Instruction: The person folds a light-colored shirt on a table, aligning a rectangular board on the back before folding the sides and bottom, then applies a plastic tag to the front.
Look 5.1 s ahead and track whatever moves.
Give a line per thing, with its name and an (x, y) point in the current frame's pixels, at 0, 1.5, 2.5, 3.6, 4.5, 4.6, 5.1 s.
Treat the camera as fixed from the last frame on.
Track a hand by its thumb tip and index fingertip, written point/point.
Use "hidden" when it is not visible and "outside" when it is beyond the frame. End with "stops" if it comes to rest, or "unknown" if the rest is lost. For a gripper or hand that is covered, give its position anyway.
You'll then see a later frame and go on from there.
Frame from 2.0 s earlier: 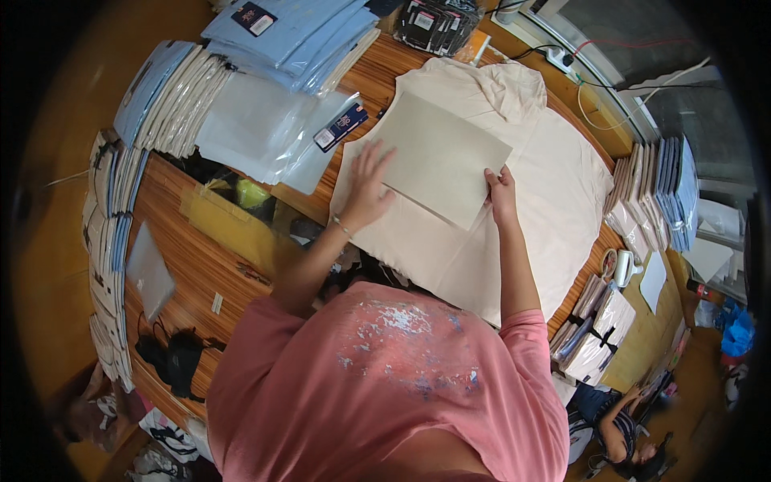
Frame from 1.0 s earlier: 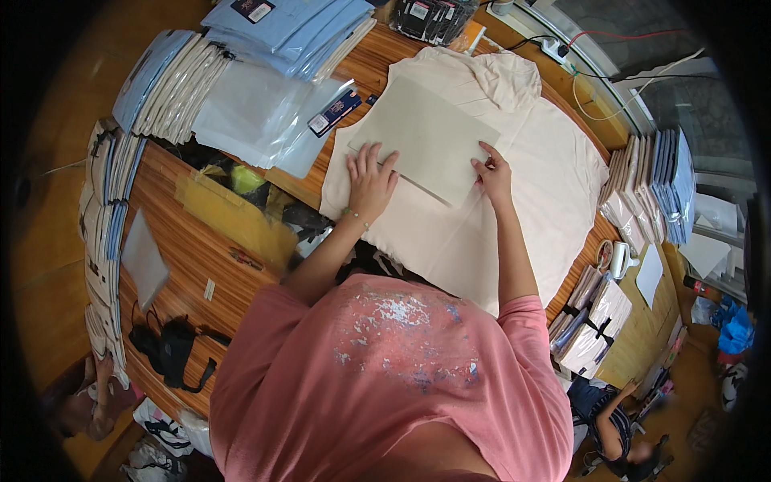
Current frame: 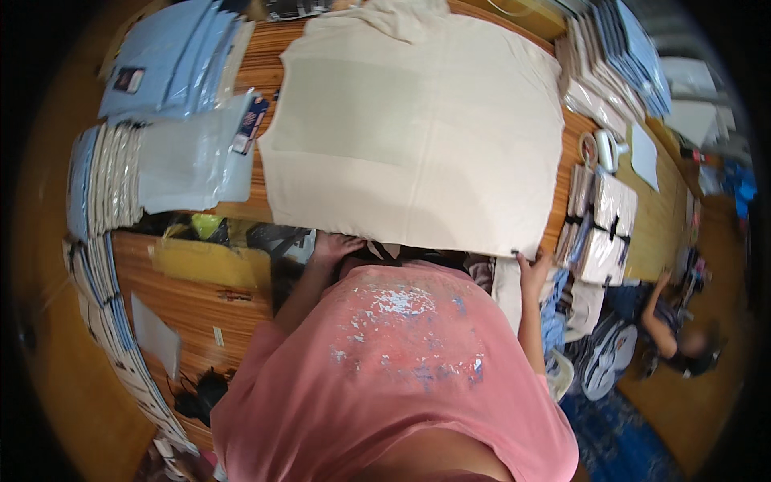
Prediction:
cream shirt: (416, 135) (461, 95) (366, 131) (431, 153) (427, 146) (436, 154) (418, 186)
left hand: (331, 220)/(349, 221) (386, 96)/(392, 89) (315, 157)/(296, 136) (278, 183)/(292, 179) (368, 47)/(344, 35) (351, 31)/(332, 27) (304, 212)/(295, 194)
right hand: (519, 254)/(541, 248) (520, 152)/(538, 138) (347, 27)/(346, 22) (490, 242)/(493, 224) (537, 99)/(537, 89) (548, 109)/(549, 100) (543, 239)/(538, 231)

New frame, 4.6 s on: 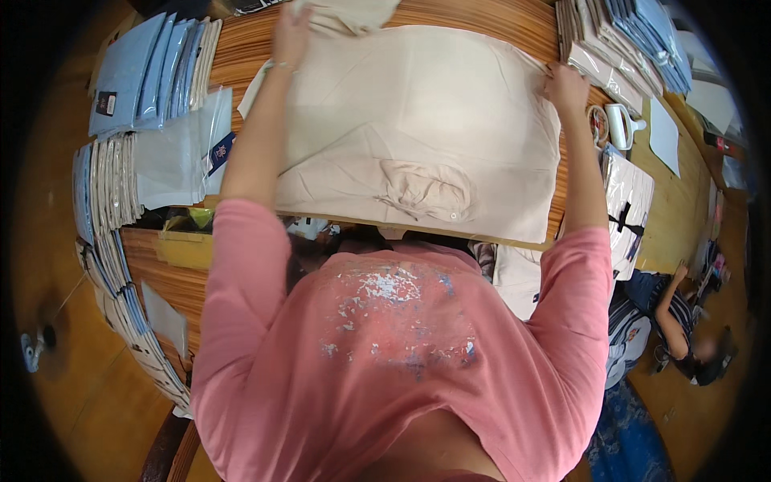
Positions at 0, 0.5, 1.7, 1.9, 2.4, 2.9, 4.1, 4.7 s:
cream shirt: (416, 133) (391, 163) (369, 177) (385, 170) (411, 166) (412, 170) (387, 161) (364, 158)
left hand: (318, 11)/(301, 9) (283, 198)/(275, 181) (320, 148)/(319, 154) (294, 143)/(290, 129) (323, 149)/(323, 111) (467, 197)/(464, 158) (467, 164)/(481, 150) (460, 206)/(449, 177)
right hand: (552, 79)/(554, 69) (541, 225)/(537, 216) (440, 214)/(473, 184) (468, 198)/(477, 184) (526, 182)/(538, 179) (528, 190)/(538, 171) (482, 187)/(484, 185) (491, 154)/(475, 149)

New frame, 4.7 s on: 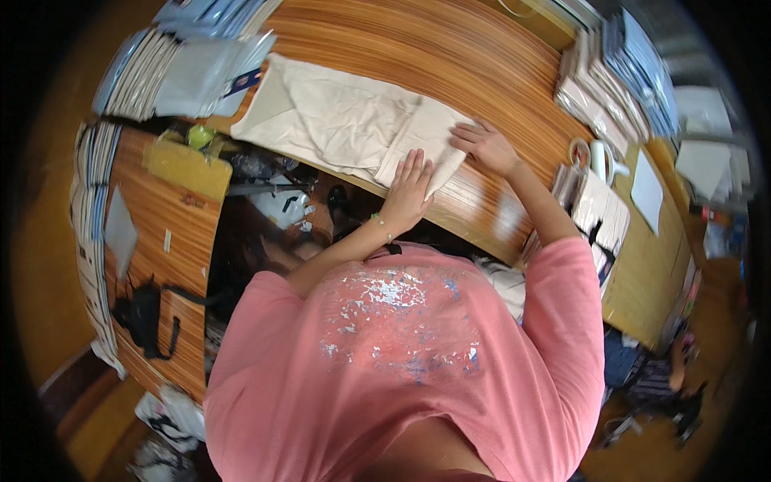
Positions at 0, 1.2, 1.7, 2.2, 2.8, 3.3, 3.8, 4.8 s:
cream shirt: (355, 124) (338, 124) (344, 126) (341, 128) (353, 39) (368, 121) (378, 134) (381, 130)
left hand: (429, 193)/(426, 162) (286, 120)/(288, 118) (281, 114)/(285, 115) (289, 113)/(275, 113) (290, 58)/(309, 38) (313, 152)/(326, 148) (407, 82)/(414, 83) (301, 148)/(299, 144)
right hand: (469, 151)/(455, 142) (361, 67)/(359, 67) (359, 69)/(354, 63) (362, 68)/(370, 59) (462, 84)/(455, 65) (423, 185)/(408, 176) (409, 89)/(416, 80) (396, 191)/(404, 190)

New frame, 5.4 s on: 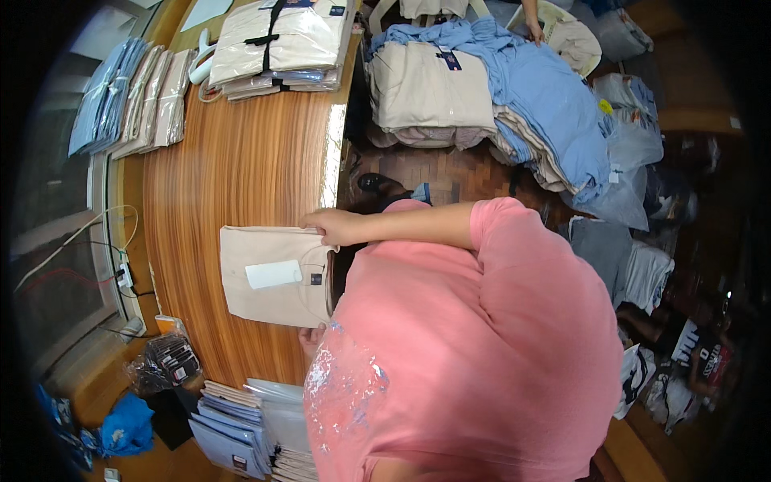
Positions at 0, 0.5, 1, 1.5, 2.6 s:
cream shirt: (277, 275) (268, 277) (268, 288) stops
navy hang tag with white back: (273, 275) (274, 272) (270, 262) (274, 266) (268, 258)
left hand: (321, 326)/(309, 325) (296, 293)/(284, 287) (286, 270)/(280, 265) (284, 268)/(281, 259) (302, 333)/(300, 335)
right hand: (324, 244)/(311, 233) (298, 261)/(286, 251) (292, 250)/(286, 250) (275, 259)/(272, 260) (320, 175)/(318, 168)

